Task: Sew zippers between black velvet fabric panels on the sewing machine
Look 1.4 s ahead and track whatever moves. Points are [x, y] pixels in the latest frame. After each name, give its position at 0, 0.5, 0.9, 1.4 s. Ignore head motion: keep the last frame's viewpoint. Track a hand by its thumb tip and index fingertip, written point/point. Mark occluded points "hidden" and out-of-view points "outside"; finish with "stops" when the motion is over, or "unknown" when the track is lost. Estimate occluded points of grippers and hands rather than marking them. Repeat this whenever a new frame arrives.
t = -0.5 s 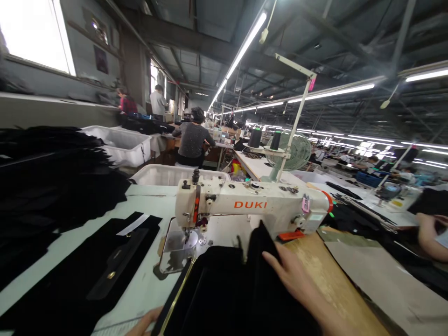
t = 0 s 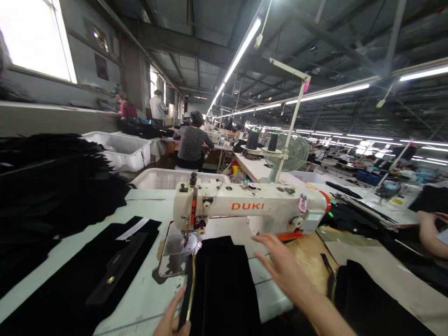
black velvet panel with gold zipper: hidden [215, 295] [218, 302] [219, 284]
right hand: [260, 251]/[254, 241] [197, 272]/[194, 268] [202, 273]/[202, 274] [197, 273]/[188, 266]

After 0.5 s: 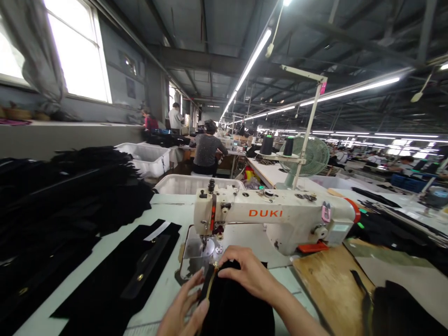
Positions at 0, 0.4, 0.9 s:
black velvet panel with gold zipper: [237, 301] [240, 308] [240, 290]
left hand: [205, 292]/[206, 266] [220, 288]/[226, 290] [222, 285]/[219, 285]
right hand: [218, 275]/[216, 271] [223, 277]/[223, 278] [218, 277]/[209, 269]

